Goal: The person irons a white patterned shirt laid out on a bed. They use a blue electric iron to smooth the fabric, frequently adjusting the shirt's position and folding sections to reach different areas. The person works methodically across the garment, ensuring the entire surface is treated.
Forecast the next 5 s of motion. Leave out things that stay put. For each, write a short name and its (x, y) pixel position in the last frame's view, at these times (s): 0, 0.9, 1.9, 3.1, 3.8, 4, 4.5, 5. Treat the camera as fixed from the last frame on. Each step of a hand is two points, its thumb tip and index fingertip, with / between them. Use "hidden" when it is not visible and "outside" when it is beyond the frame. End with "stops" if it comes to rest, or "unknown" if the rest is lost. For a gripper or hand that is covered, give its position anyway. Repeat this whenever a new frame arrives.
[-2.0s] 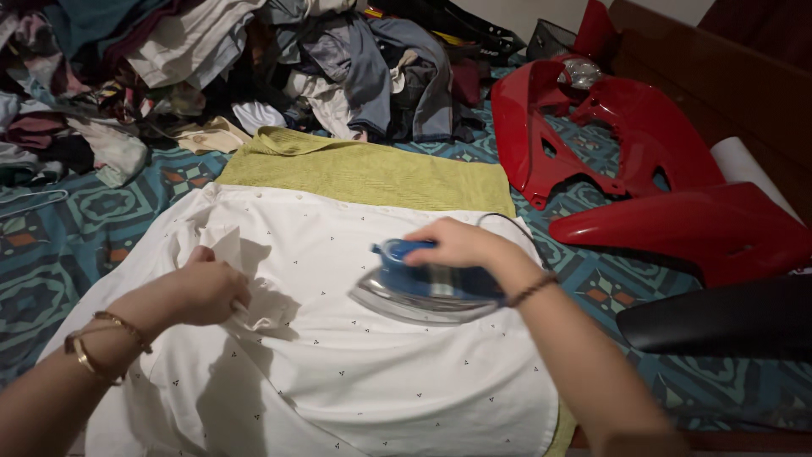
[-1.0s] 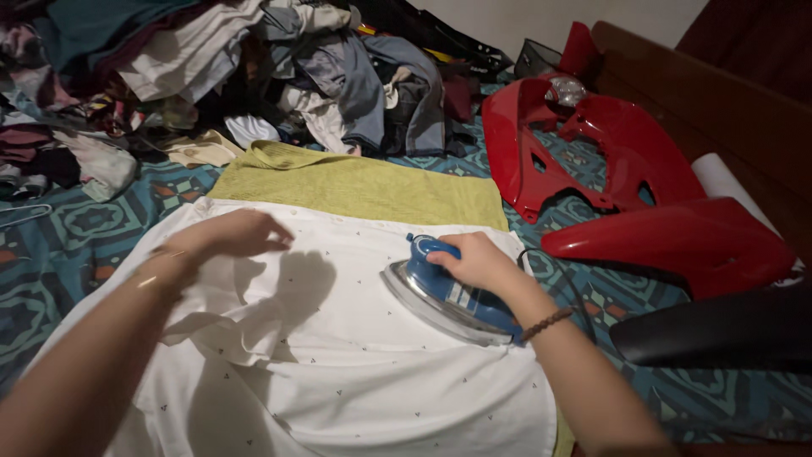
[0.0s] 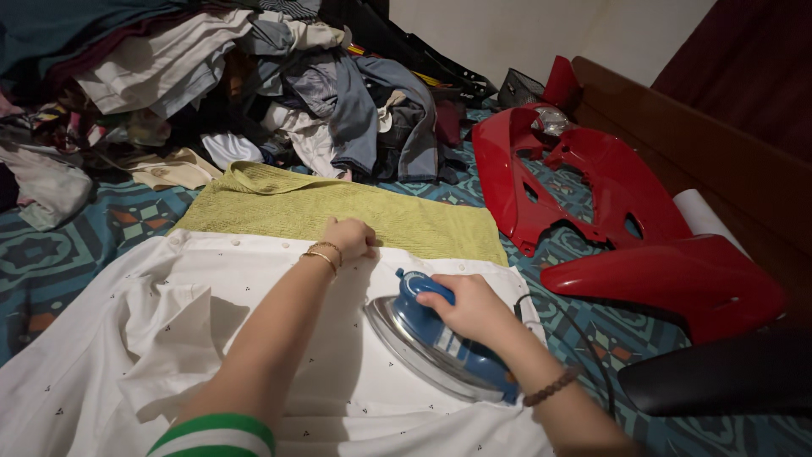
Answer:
blue electric iron: (439, 340) (377, 285) (387, 302) (324, 290) (381, 335) (388, 341) (342, 301) (322, 293)
white patterned shirt: (324, 362) (296, 356) (298, 354) (287, 363) (284, 359) (286, 367) (302, 380) (301, 382)
left hand: (372, 255)/(371, 247) (273, 242)/(272, 236) (223, 241)/(227, 234) (219, 241)/(221, 234) (218, 243)/(222, 229) (246, 241)/(259, 223) (171, 307)/(183, 297) (157, 318)/(187, 303)
right hand: (419, 297)/(427, 285) (356, 228)/(380, 241) (358, 243)/(382, 249) (291, 228)/(319, 238) (348, 271)/(374, 277) (357, 276)/(383, 282) (310, 253)/(328, 251) (287, 245)/(310, 243)

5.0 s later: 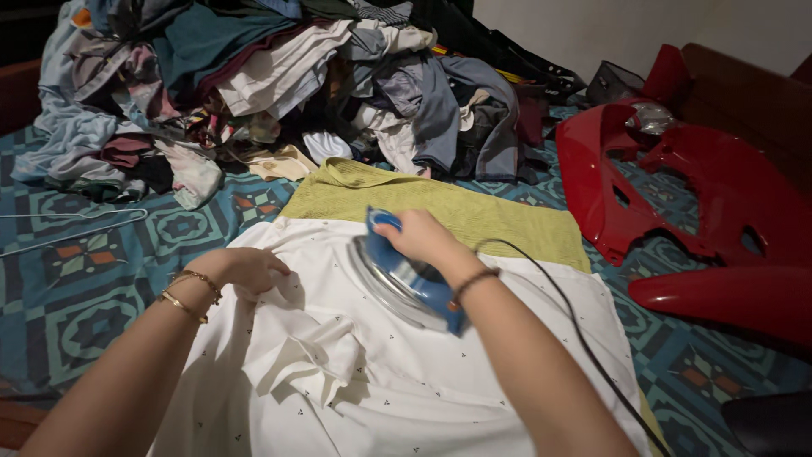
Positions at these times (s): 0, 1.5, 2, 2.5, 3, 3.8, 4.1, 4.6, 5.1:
blue electric iron: (403, 274) (492, 311) (457, 275) (472, 294) (515, 328) (512, 311) (527, 326) (528, 329) (503, 315)
white patterned shirt: (381, 353) (390, 336) (380, 350) (380, 350) (380, 350) (380, 350) (380, 350) (400, 307) (388, 351)
left hand: (269, 284)/(290, 275) (420, 219)/(424, 219) (365, 238)/(371, 216) (388, 270)/(395, 250) (395, 296)/(400, 274) (482, 279)/(497, 255) (515, 297)/(545, 283) (551, 317)/(539, 286) (514, 295)/(512, 249)
right hand: (376, 228)/(395, 229) (473, 249)/(493, 260) (443, 218)/(463, 232) (453, 234)/(474, 244) (506, 261)/(526, 278) (510, 242)/(526, 256) (628, 279)/(636, 279) (603, 295)/(614, 296) (603, 285)/(607, 293)

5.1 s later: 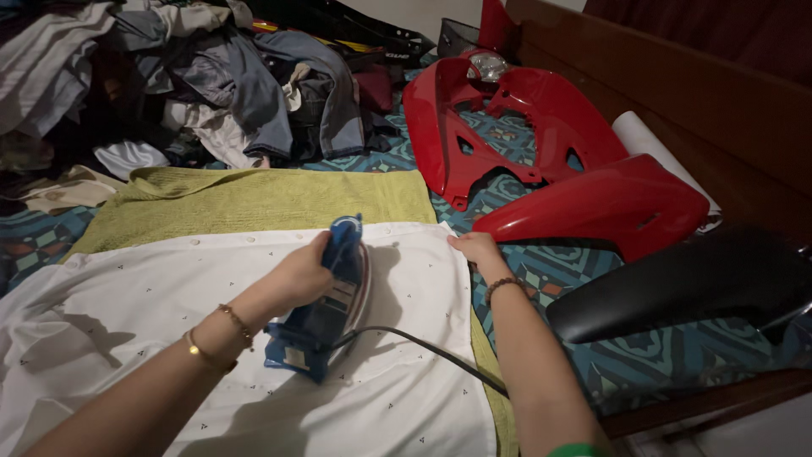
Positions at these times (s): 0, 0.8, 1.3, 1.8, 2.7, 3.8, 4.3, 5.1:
blue electric iron: (324, 302) (354, 263) (352, 267) (351, 306) (411, 252) (398, 281) (382, 287) (430, 302)
white patterned shirt: (247, 368) (286, 357) (287, 349) (280, 364) (340, 331) (294, 391) stops
left hand: (326, 279)/(325, 231) (355, 233)/(348, 198) (357, 234)/(347, 199) (366, 277)/(363, 232) (425, 227)/(433, 203) (419, 255)/(426, 230) (402, 262)/(409, 239) (451, 285)/(467, 259)
right hand: (449, 240)/(456, 245) (453, 246)/(457, 247) (454, 246)/(460, 247) (465, 244)/(463, 249) (507, 227)/(483, 234) (484, 279)/(494, 297) (464, 353)/(485, 348) (586, 357)/(587, 357)

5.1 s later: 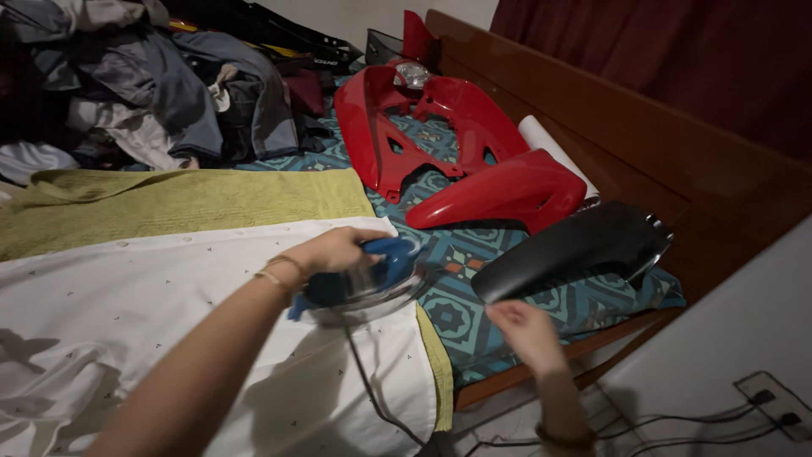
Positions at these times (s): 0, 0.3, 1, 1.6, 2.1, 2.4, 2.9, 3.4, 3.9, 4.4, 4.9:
blue electric iron: (360, 279) (311, 298) (288, 299) (314, 279) (269, 299) (171, 323) (185, 326) (56, 331) (74, 330) (44, 324) outside
white patterned shirt: (260, 355) (260, 355) (260, 355) (260, 355) (260, 355) (99, 429) (111, 412) (111, 412) (155, 388) (154, 382) (162, 369)
left hand: (378, 262)/(390, 240) (315, 285)/(342, 259) (311, 257)/(284, 233) outside outside outside outside outside outside outside outside
right hand: (490, 312)/(492, 314) (492, 327)/(494, 327) (288, 232)/(310, 254) (303, 256)/(306, 236) (237, 268)/(254, 265) (129, 296)/(158, 294) (133, 294)/(174, 296) outside/(31, 288) outside/(51, 283) outside/(20, 274) outside

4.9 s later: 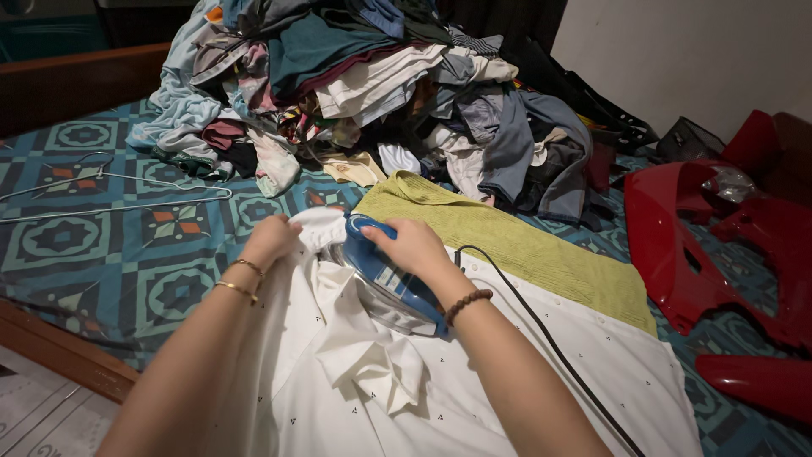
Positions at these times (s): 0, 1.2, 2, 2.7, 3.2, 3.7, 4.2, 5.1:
blue electric iron: (388, 279) (406, 280) (477, 334) (523, 345) (535, 355) outside outside outside
white patterned shirt: (425, 362) (431, 366) (441, 382) stops
left hand: (298, 226)/(287, 225) (303, 222)/(295, 223) (350, 314)/(358, 262) (366, 315)/(366, 270) (407, 313)/(410, 274) (464, 330)/(468, 289) (479, 349)/(482, 305) (503, 389)/(513, 348)
right hand: (366, 231)/(384, 235) (383, 228)/(404, 236) (451, 284)/(465, 292) (500, 284)/(513, 290) (514, 300)/(528, 310) outside outside outside

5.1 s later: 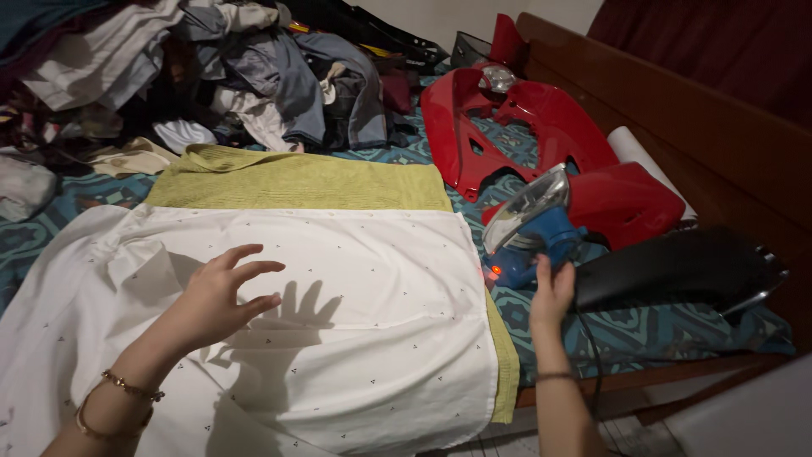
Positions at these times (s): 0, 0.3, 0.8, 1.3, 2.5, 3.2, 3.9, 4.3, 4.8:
white patterned shirt: (273, 328) (273, 328) (274, 329) (269, 320) (279, 331) (276, 309) (278, 311) (282, 300) (275, 297)
left hand: (277, 303)/(282, 266) (154, 300)/(141, 242) (113, 291)/(113, 251) (25, 37)/(29, 19) (33, 436)/outside (98, 298)/(100, 280) (202, 354)/(196, 351) (160, 343)/(180, 330) (139, 348)/(169, 337)
right hand: (544, 258)/(546, 253) (508, 303)/(524, 294) (465, 363)/(476, 311) (481, 213)/(484, 198) (467, 398)/(485, 397) (340, 297)/(333, 288) (324, 328)/(328, 280) (327, 320)/(332, 277) (331, 323)/(338, 285)

